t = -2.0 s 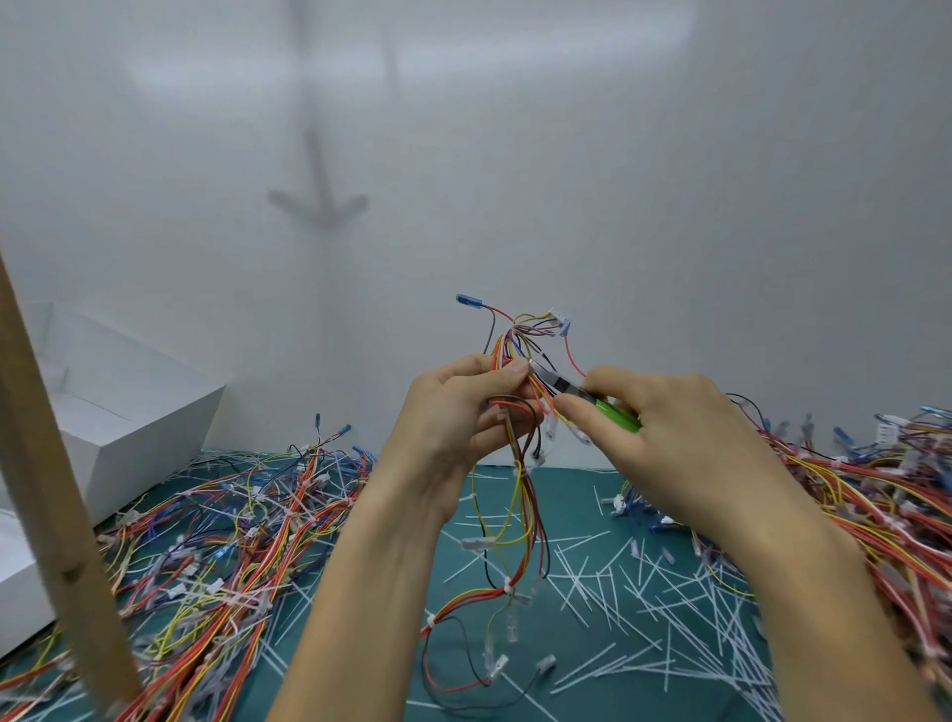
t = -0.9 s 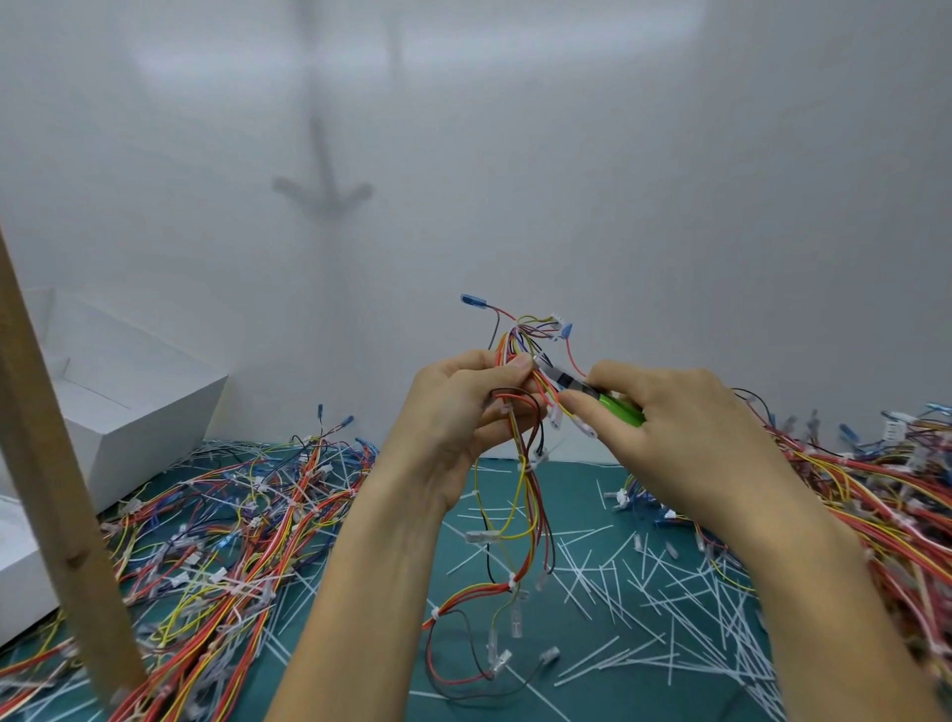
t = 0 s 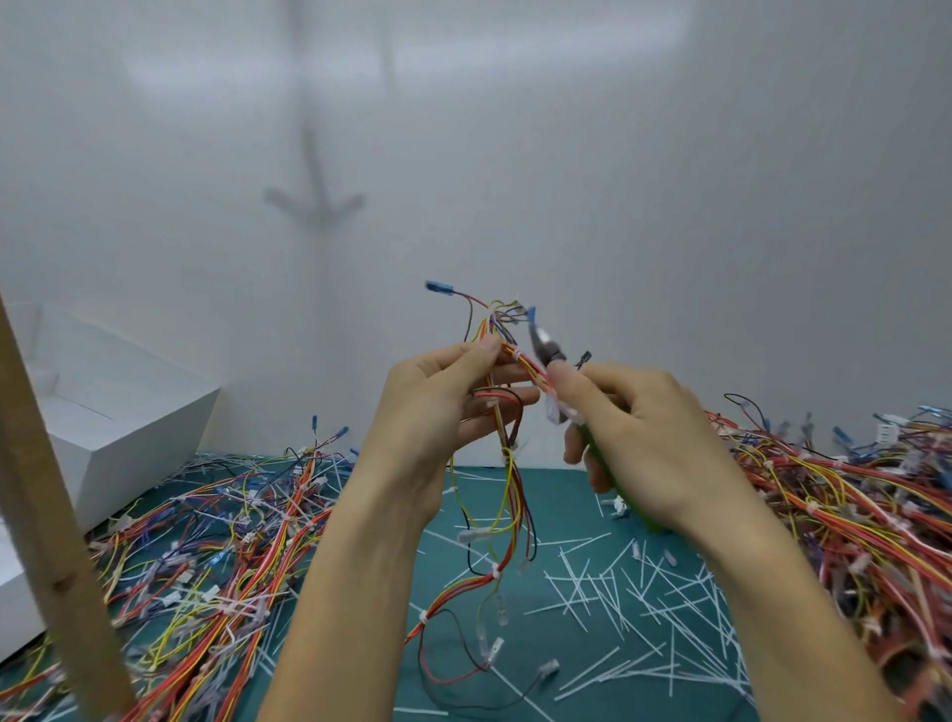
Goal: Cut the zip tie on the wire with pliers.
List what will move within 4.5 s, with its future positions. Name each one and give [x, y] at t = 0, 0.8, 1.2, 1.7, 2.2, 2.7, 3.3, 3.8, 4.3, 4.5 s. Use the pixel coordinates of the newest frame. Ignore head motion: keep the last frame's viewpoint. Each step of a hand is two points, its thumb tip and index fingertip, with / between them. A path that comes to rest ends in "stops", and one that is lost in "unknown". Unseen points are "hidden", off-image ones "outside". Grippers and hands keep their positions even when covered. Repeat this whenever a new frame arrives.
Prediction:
green-handled cutting pliers: [568, 390] [594, 371] [603, 365] [597, 368] [540, 443] [550, 448] [559, 447] [560, 444] [526, 394] [524, 396]
multicolored wire harness with zip ties: [503, 435] [513, 418] [565, 430] [553, 430] [503, 422] [513, 417] [524, 419] [527, 418] [526, 426] [528, 431]
left hand: [500, 341]/[523, 360] [510, 421]/[492, 320] [534, 390]/[576, 362] [518, 358]/[520, 355] [455, 339]/[462, 347] [485, 334]/[485, 335] [494, 333]/[494, 335] [496, 336]/[503, 339] [493, 336]/[504, 341] [493, 341]/[503, 350]
right hand: [556, 357]/[561, 423] [532, 370]/[553, 390] [542, 381]/[569, 378] [530, 390]/[556, 387] [509, 396]/[525, 468] [520, 389]/[532, 467] [529, 386]/[540, 464] [526, 382]/[539, 460] [523, 386]/[544, 465] [523, 390]/[541, 463]

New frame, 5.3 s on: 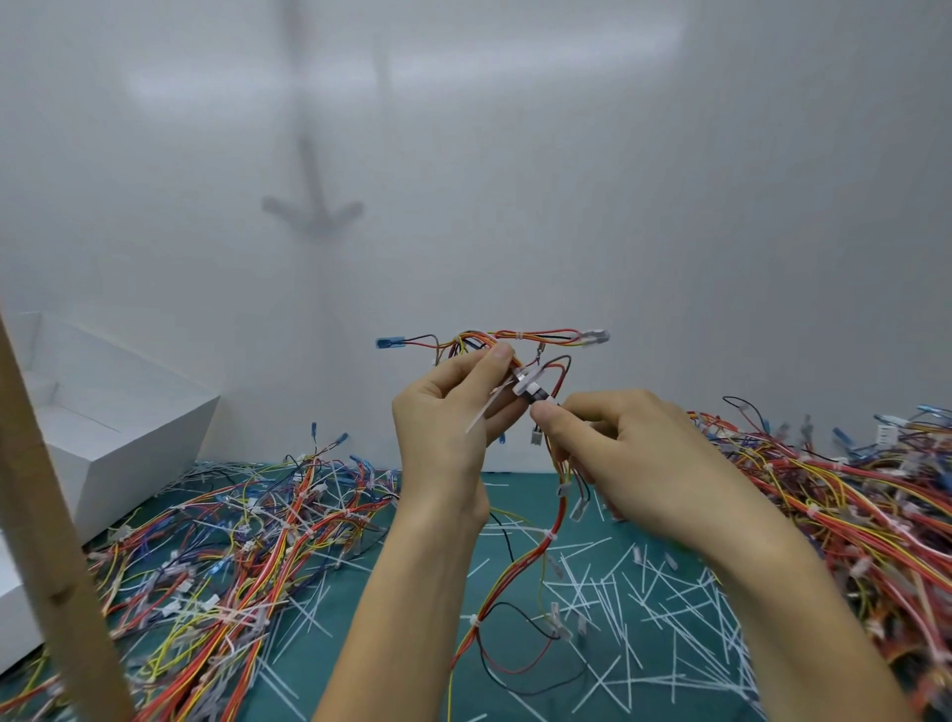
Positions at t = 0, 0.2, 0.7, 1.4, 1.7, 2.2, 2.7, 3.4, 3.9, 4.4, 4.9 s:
green-handled cutting pliers: [537, 395] [535, 392] [537, 391] [563, 459] [561, 459] [622, 389] [590, 387] [594, 388] [532, 400] stops
multicolored wire harness with zip ties: [552, 444] [550, 442] [550, 443] [542, 436] [537, 433] [506, 421] [532, 413] [511, 412] [501, 409] [504, 408] [510, 415]
left hand: [513, 349]/[523, 355] [511, 349]/[518, 353] [510, 350]/[517, 351] [510, 349]/[515, 351] [505, 344]/[516, 347] [463, 356]/[463, 336] [526, 398]/[498, 299] [515, 384]/[449, 317] [496, 383]/[444, 312] [500, 386]/[450, 318] [509, 391]/[454, 321]
right hand: [537, 392]/[556, 457] [534, 391]/[560, 461] [533, 392]/[555, 461] [528, 393]/[545, 475] [530, 395]/[539, 482] [566, 397]/[588, 413] [527, 408]/[552, 407] [553, 372]/[557, 404] [536, 397]/[544, 460] [528, 395]/[548, 459] [531, 402]/[555, 465]

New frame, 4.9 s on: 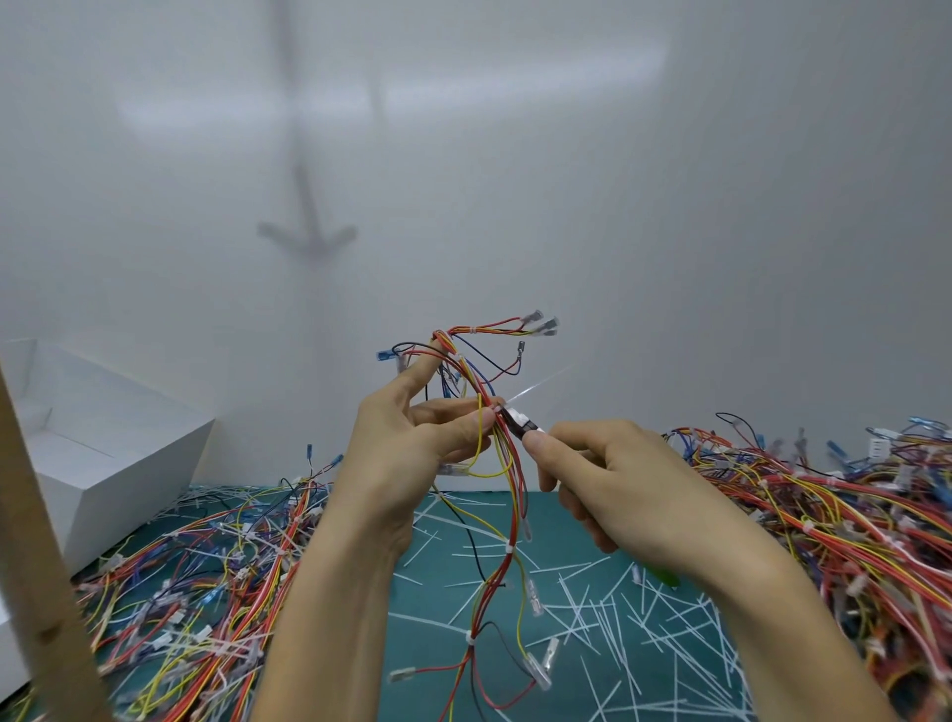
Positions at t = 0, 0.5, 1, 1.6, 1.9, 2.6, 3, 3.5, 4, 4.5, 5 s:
green-handled cutting pliers: [522, 426] [527, 424] [538, 426] [564, 439] [565, 437] [567, 435] [561, 437] [570, 426] [617, 389] [640, 377] [624, 393]
multicolored wire harness with zip ties: [503, 438] [507, 437] [506, 436] [506, 436] [507, 436] [507, 436] [508, 435] [512, 423] [570, 421] [586, 408] [574, 428]
left hand: [501, 415]/[447, 344] [500, 410]/[448, 341] [499, 404]/[447, 344] [498, 405]/[448, 348] [496, 401]/[449, 349] [492, 399]/[451, 352] [498, 398]/[449, 353] [479, 383]/[430, 347] [490, 398]/[517, 406] [444, 475]/[510, 458] [531, 461]/[542, 493]
right hand: [523, 426]/[548, 488] [531, 429]/[561, 477] [529, 428]/[555, 464] [526, 428]/[550, 442] [527, 430]/[555, 440] [529, 430]/[557, 436] [522, 423]/[561, 443] [506, 437]/[526, 462] [563, 391]/[558, 407] [590, 372]/[577, 389] [577, 386]/[568, 404]

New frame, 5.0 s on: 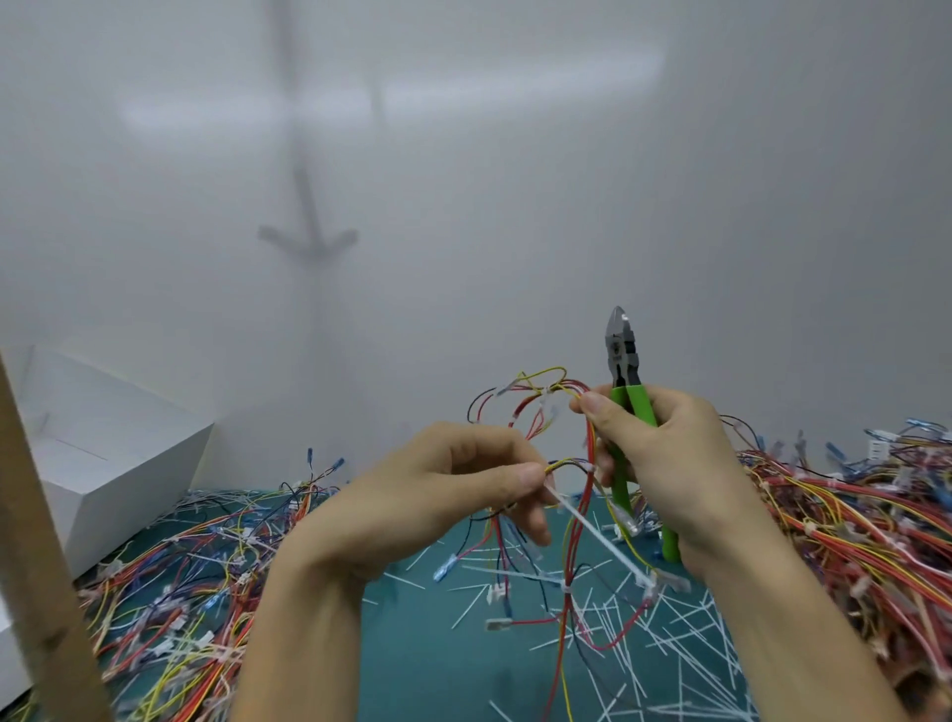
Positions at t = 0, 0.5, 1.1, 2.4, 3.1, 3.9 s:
green-handled cutting pliers: [629, 396] [616, 413] [591, 416] [575, 422] stops
multicolored wire harness with zip ties: [580, 432] [560, 439] [534, 431] [530, 433] [536, 433] [539, 435]
left hand: [539, 465]/[550, 497] [522, 403]/[538, 428] [492, 397]/[519, 401] [513, 381]/[526, 368] [522, 377]/[532, 361] [523, 379]/[536, 364]
right hand: [582, 390]/[573, 407] [574, 401]/[572, 446] [556, 404]/[590, 449] [534, 407]/[582, 452] [538, 403]/[591, 452] [539, 400]/[576, 455]

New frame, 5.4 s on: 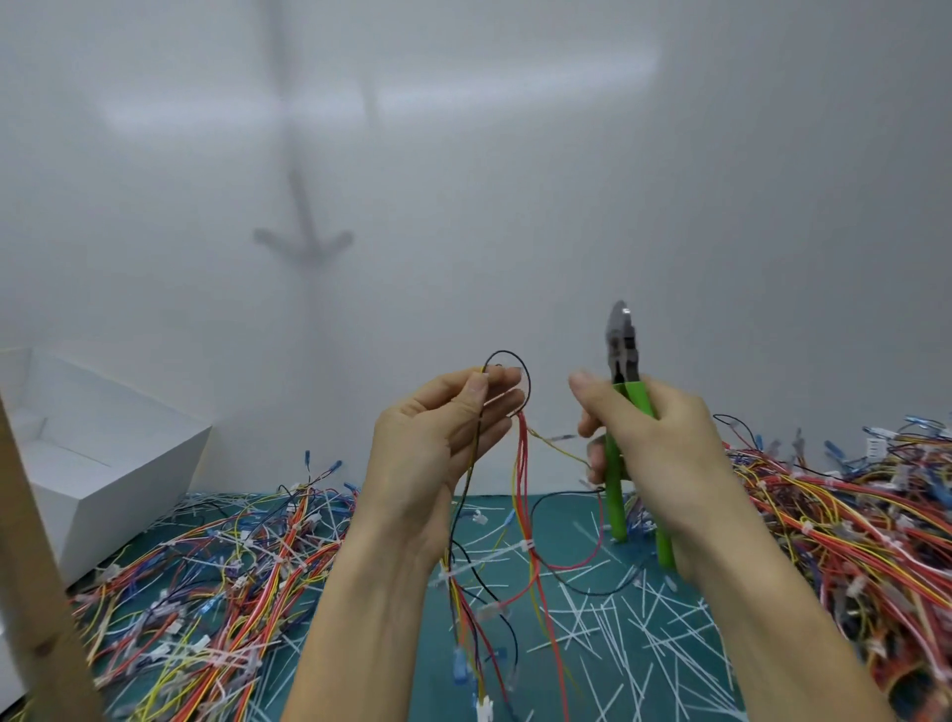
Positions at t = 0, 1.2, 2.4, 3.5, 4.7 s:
green-handled cutting pliers: [628, 392] [583, 402] [505, 430] [507, 426] [535, 467]
multicolored wire harness with zip ties: [518, 424] [530, 429] [494, 453] [494, 453] [501, 447]
left hand: [488, 377]/[521, 375] [482, 408]/[525, 408] [472, 403]/[485, 396] [480, 399]/[491, 388] [489, 398]/[495, 382]
right hand: [569, 370]/[578, 418] [529, 417]/[558, 419] [508, 427]/[517, 506] [505, 426]/[533, 493] [513, 415]/[534, 504]

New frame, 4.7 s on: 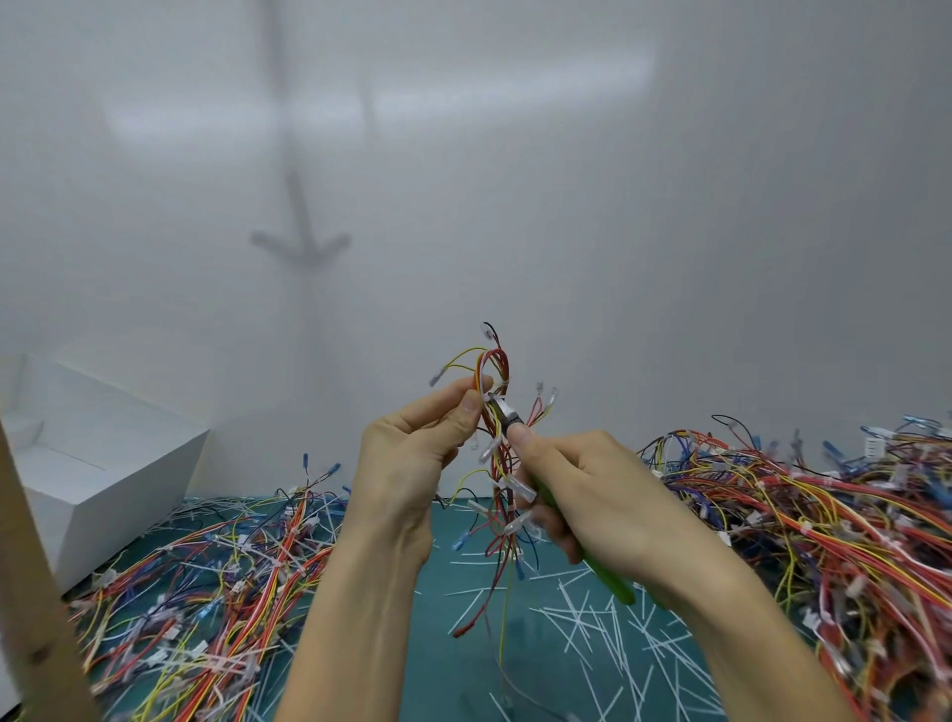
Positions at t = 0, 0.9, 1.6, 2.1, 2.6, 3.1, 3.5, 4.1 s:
green-handled cutting pliers: [533, 469] [517, 422] [531, 408] [559, 436] [589, 412] [597, 406] [593, 402] [573, 411]
multicolored wire harness with zip ties: [498, 450] [496, 452] [479, 450] [475, 439] [528, 416] [545, 419] [534, 427] [479, 434]
left hand: [487, 400]/[492, 384] [485, 395]/[486, 379] [471, 386]/[472, 376] [452, 379]/[450, 369] [453, 386]/[473, 378] [533, 415]/[516, 410] [554, 462]/[542, 450] [493, 433]/[489, 431]
right hand: [511, 417]/[531, 506] [510, 427]/[558, 487] [520, 411]/[554, 485] [495, 468]/[501, 468] [525, 441]/[540, 428] [527, 425]/[547, 423] [524, 424]/[541, 417] [531, 394]/[523, 433]

